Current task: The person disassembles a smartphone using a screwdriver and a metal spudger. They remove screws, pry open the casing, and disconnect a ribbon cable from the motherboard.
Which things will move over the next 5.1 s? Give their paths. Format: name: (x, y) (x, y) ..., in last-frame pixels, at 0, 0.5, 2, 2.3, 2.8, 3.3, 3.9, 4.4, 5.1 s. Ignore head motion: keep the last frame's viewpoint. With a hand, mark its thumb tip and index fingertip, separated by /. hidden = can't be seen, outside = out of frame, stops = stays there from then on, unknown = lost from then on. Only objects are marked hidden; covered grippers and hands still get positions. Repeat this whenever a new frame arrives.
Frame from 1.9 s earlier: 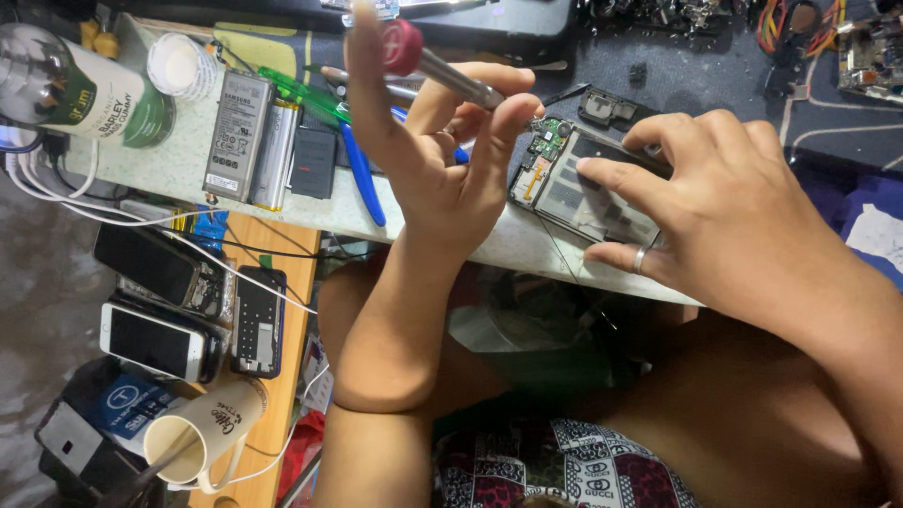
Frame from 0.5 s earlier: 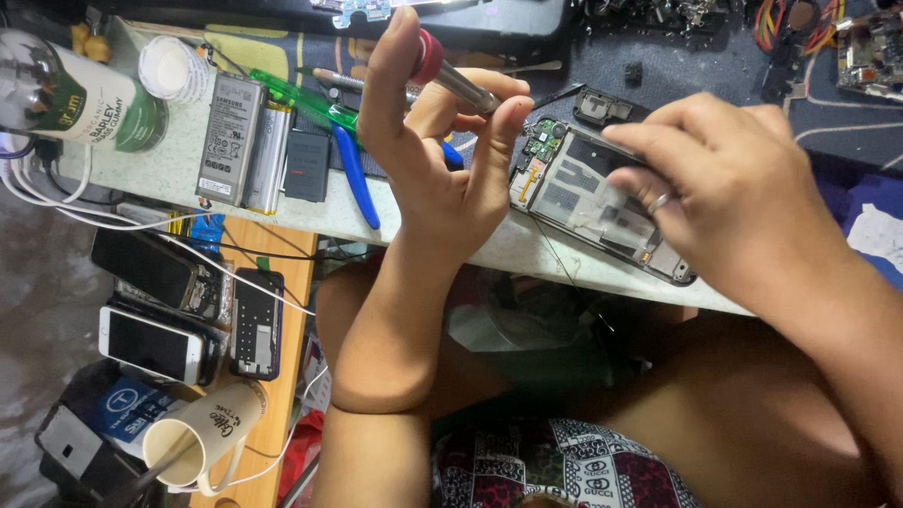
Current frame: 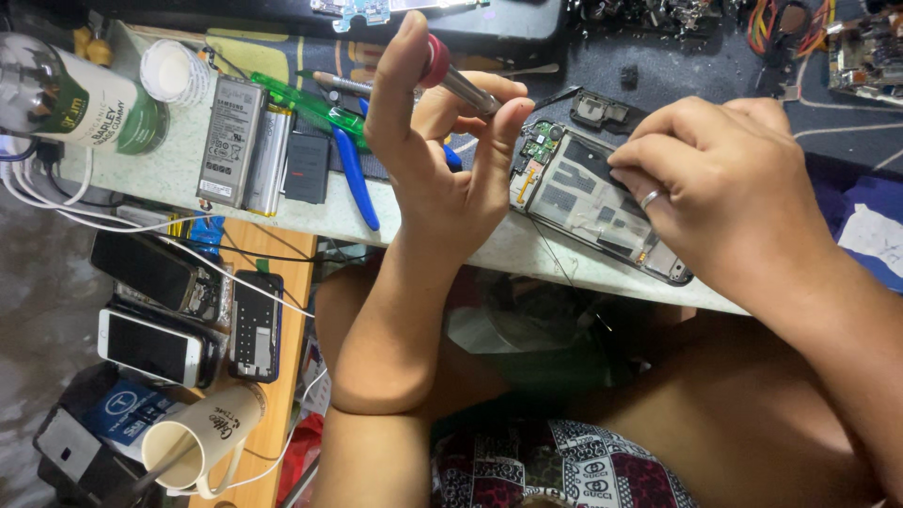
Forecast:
red-capped metal screwdriver: (467, 89) (460, 90) (471, 150) (472, 161) (466, 171) stops
metal spudger with blade tip: (364, 89) (364, 89) (364, 89) (364, 89) (426, 107) (437, 98) (515, 253) (506, 292) (488, 290)
opened smartphone with exposed circuit board: (602, 202) (597, 200) (581, 194) (580, 200) (581, 195) (582, 195) (592, 205) (582, 202) (577, 213)
left hand: (526, 102)/(403, 37) (518, 103)/(395, 36) (474, 179)/(468, 169) (472, 188)/(463, 177) (399, 112)/(409, 106) (410, 110)/(399, 103) (506, 235)/(491, 209) (512, 276)/(524, 247) (511, 274)/(508, 256)
right hand: (625, 175)/(625, 160) (649, 189)/(622, 168) (596, 222)/(611, 170) (594, 225)/(611, 176) (585, 226)/(620, 195) (589, 214)/(617, 189) (607, 192)/(609, 164) (568, 195)/(565, 137) (558, 211)/(555, 147)

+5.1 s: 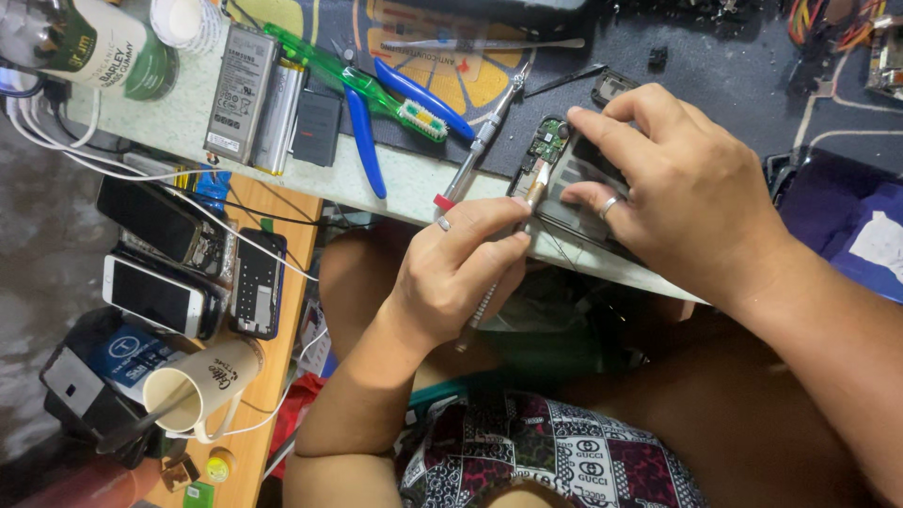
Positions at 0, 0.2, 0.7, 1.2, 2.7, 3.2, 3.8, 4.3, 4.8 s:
metal spudger with blade tip: (499, 268) (499, 269) (517, 239) (519, 239) (521, 238) (508, 258) (500, 263) (489, 264) (481, 273)
left hand: (520, 253)/(520, 235) (521, 249)/(521, 236) (532, 247)/(519, 257) (532, 243)/(521, 250) (538, 245)/(514, 266) (535, 237)/(524, 244) (533, 236)/(522, 235) (516, 233)/(510, 228) (506, 236)/(493, 234)
right hand: (575, 191)/(580, 122) (577, 194)/(579, 124) (578, 193)/(580, 126) (578, 192)/(580, 125) (575, 198)/(559, 123) (572, 195)/(562, 122) (571, 195)/(579, 118) (566, 194)/(585, 121) (569, 203)/(582, 130)

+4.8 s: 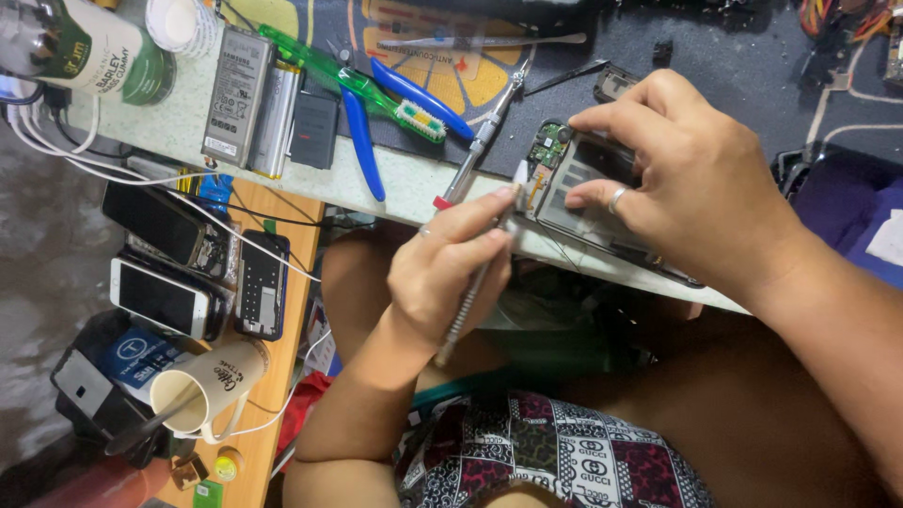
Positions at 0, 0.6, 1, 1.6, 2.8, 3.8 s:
metal spudger with blade tip: (483, 271) (496, 273) (478, 245) (468, 192) (519, 241) (510, 276)
left hand: (508, 233)/(494, 232) (521, 239)/(515, 232) (511, 221)/(497, 215) (508, 189)/(497, 178) (535, 243)/(511, 259) (548, 234)/(535, 236)

